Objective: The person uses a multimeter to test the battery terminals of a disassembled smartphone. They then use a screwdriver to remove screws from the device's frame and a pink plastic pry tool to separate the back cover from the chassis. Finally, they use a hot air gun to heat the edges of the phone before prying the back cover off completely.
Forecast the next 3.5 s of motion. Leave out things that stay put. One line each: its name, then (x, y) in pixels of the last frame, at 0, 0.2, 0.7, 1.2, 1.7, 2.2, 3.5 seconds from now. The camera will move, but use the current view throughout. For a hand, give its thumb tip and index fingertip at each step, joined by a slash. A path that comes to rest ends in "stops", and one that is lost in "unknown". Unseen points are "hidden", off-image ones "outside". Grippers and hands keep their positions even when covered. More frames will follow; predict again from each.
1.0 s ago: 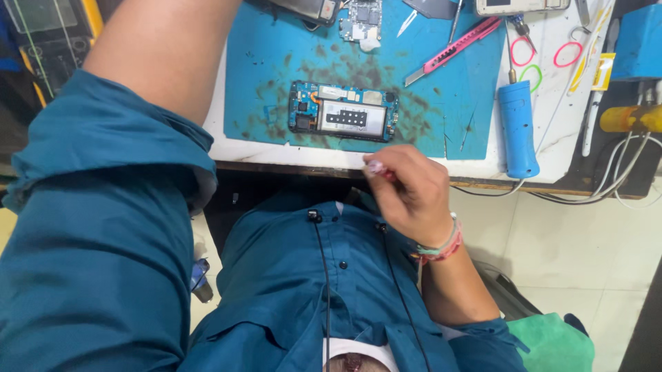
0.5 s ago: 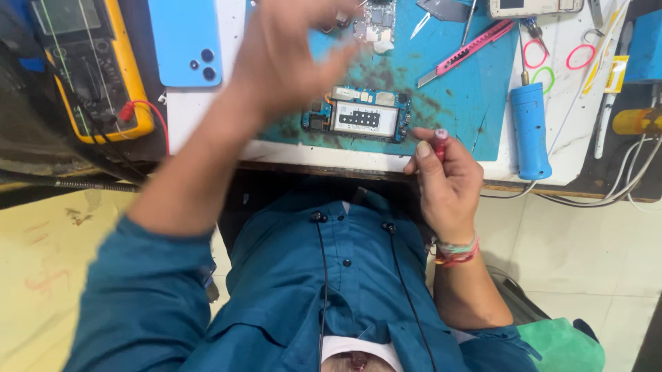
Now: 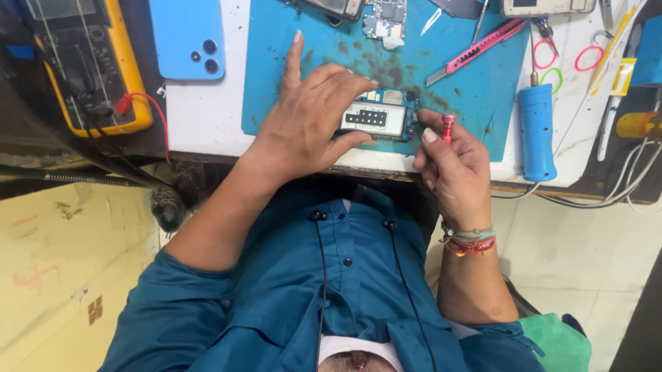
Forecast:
red precision screwdriver: (447, 130) (455, 122) (438, 129) (435, 117) (414, 150) (469, 126) (466, 109)
left hand: (371, 139)/(373, 80) (370, 139)/(365, 90) (370, 138)/(368, 97) (370, 138)/(363, 104) (371, 139)/(362, 102) (372, 138)/(363, 102) (365, 99)/(369, 64)
right hand: (430, 132)/(422, 114) (440, 126)/(425, 115) (410, 132)/(421, 129) (407, 124)/(419, 123) (406, 144)/(406, 133) (433, 126)/(442, 110) (439, 120)/(446, 97)

